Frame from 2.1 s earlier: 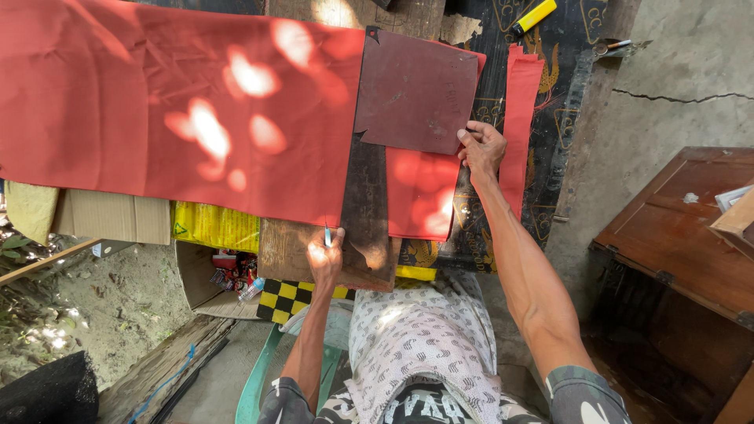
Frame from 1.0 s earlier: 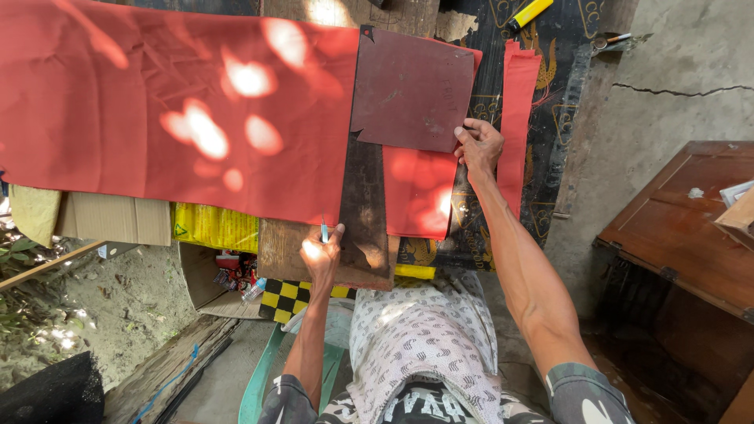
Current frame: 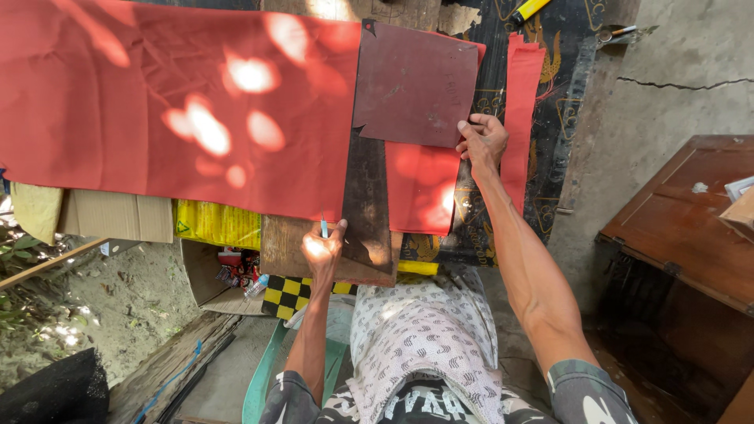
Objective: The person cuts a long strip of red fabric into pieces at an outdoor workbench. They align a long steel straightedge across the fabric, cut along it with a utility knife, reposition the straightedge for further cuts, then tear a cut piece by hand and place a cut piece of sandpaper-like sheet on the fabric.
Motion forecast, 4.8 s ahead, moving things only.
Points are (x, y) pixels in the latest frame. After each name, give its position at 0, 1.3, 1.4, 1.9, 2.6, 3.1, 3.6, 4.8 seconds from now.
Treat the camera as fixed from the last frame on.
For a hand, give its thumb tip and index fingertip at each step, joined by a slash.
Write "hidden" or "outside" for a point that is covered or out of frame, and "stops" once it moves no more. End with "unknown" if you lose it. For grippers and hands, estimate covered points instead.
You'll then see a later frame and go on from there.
maroon square sheet: (416, 86) (398, 177) (399, 177) (401, 176) (403, 176) (483, 177) (524, 157) (524, 157)
blue utility knife: (324, 228) (333, 204) (334, 204) (303, 222) (313, 251) (307, 249) (302, 238) (295, 192)
left hand: (342, 221)/(335, 236) (357, 203)/(352, 202) (358, 203)/(353, 202) (327, 213)/(325, 215) (334, 241)/(333, 243) (325, 239)/(326, 243) (320, 230)/(319, 231) (304, 190)/(303, 187)
right hand: (462, 122)/(472, 118) (458, 220)/(460, 212) (459, 221)/(460, 215) (456, 221)/(458, 214) (449, 220)/(451, 214) (507, 222)/(525, 203) (349, 127)/(355, 51) (356, 121)/(356, 41)

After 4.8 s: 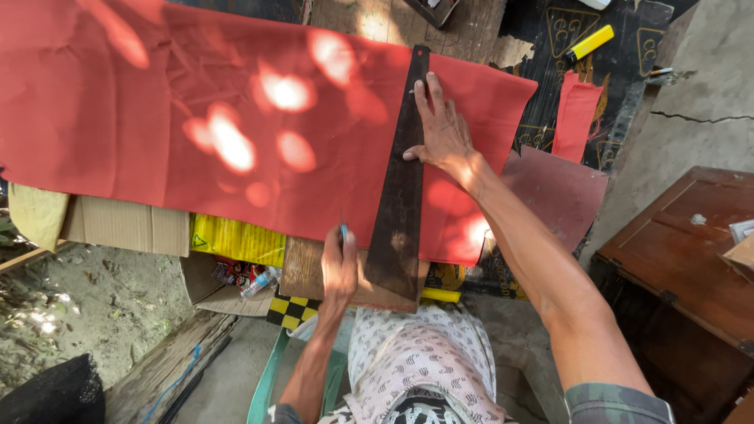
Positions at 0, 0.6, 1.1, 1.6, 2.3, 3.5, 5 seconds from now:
blue utility knife: (344, 233) (411, 72) (415, 57) (417, 56) (414, 62) (395, 140) (378, 201)
left hand: (355, 233)/(351, 227) (415, 78)/(411, 66) (416, 57)/(414, 51) (415, 56)/(414, 49) (413, 61)/(414, 67) (394, 139)/(396, 145) (377, 202)/(379, 199)
right hand: (408, 159)/(421, 80) (420, 145)/(431, 62) (422, 143)/(431, 56) (421, 143)/(431, 55) (419, 142)/(429, 55) (415, 147)/(420, 82) (391, 237)/(394, 177)

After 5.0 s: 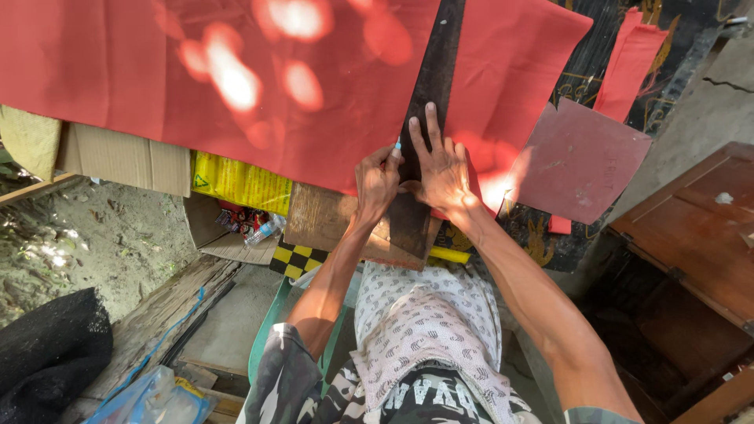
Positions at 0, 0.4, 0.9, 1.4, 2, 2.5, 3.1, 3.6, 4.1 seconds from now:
blue utility knife: (397, 147) (389, 176) (373, 216) (368, 231) outside outside outside outside outside
left hand: (396, 148)/(398, 145) (388, 177)/(391, 181) (371, 220)/(377, 223) (366, 235)/(369, 236) outside outside outside outside outside
right hand: (407, 189)/(417, 120) (407, 192)/(413, 121) (399, 195)/(396, 127) (399, 197)/(392, 130) (431, 113)/(449, 21) (436, 107)/outside (437, 94)/outside (445, 90)/outside (445, 90)/outside

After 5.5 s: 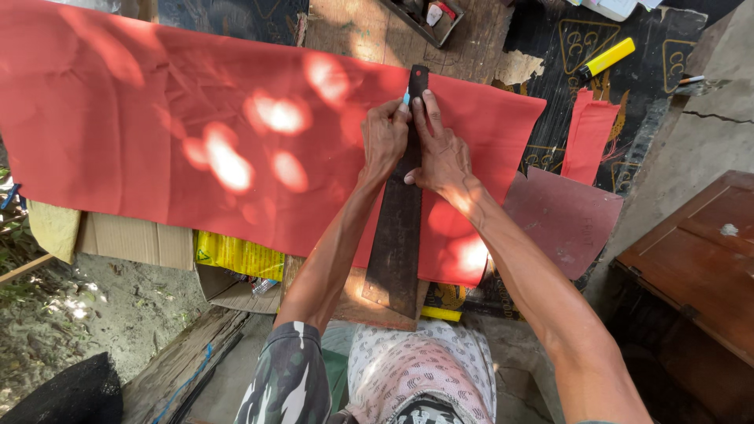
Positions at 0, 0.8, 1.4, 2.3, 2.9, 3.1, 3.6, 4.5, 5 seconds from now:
blue utility knife: (406, 99) (385, 181) (379, 204) (360, 272) (350, 310) (341, 313) (328, 287) (350, 117) (399, 70)
left hand: (403, 105)/(405, 101) (382, 186)/(384, 178) (376, 210)/(378, 203) (359, 274)/(363, 268) (347, 317)/(351, 315) (340, 316)/(344, 310) (336, 276)/(339, 283) (355, 127)/(350, 126) (391, 81)/(399, 68)
right hand: (410, 184)/(420, 98) (398, 211)/(397, 160) (396, 248)/(396, 177) (385, 262)/(372, 197) (381, 267)/(370, 201) (383, 265)/(371, 200) (386, 267)/(390, 195) (400, 198)/(407, 144) (402, 193)/(411, 121)

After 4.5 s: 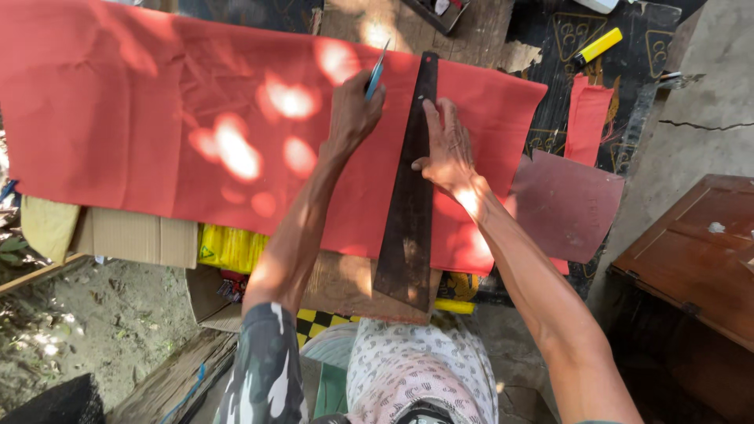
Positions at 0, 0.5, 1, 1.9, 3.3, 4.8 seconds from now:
blue utility knife: (375, 79) (413, 51) (394, 42) (381, 201) (390, 214) (379, 261)
left hand: (380, 88)/(374, 89) (411, 48)/(419, 37) (411, 43)/(415, 39) (389, 201)/(389, 187) (391, 217)/(392, 211) (376, 272)/(380, 266)
right hand: (419, 167)/(428, 109) (423, 160)/(432, 85) (426, 161)/(433, 84) (417, 186)/(405, 148) (410, 207)/(397, 148) (395, 245)/(379, 217)

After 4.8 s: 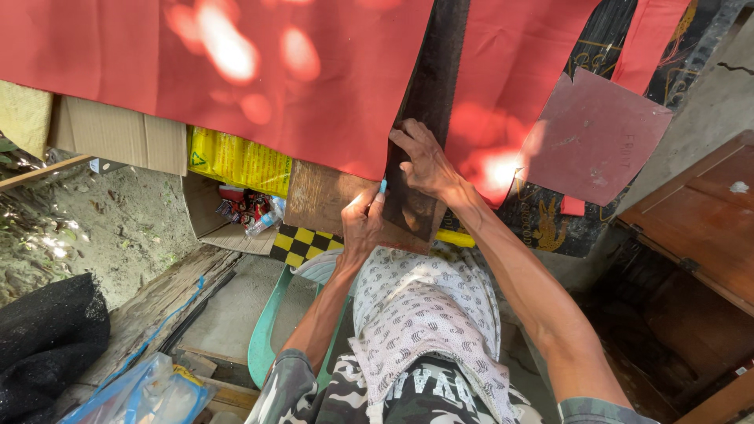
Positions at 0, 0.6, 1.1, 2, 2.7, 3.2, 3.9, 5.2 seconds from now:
dark steel saw blade straightedge: (431, 100) (431, 100) (431, 100) (426, 112) (435, 136) (221, 105) (221, 76) (221, 76)
blue utility knife: (383, 187) (384, 183) (368, 215) (328, 140) (344, 154) stops
cut red fabric piece: (510, 80) (510, 80) (510, 80) (510, 80) (510, 80) (478, 86) (477, 84) (488, 81)
left hand: (380, 195)/(384, 189) (381, 191)/(382, 180) (360, 227)/(360, 220) (341, 183)/(324, 168) (398, 249)/(387, 236) (235, 217)/(223, 205) (273, 193)/(255, 179) (478, 169)/(470, 167)
right hand: (404, 166)/(388, 131) (393, 160)/(388, 125) (401, 163)/(387, 119) (430, 245)/(445, 227) (433, 258)/(438, 250) (474, 233)/(473, 229) (481, 201)/(476, 201) (597, 177)/(589, 171)

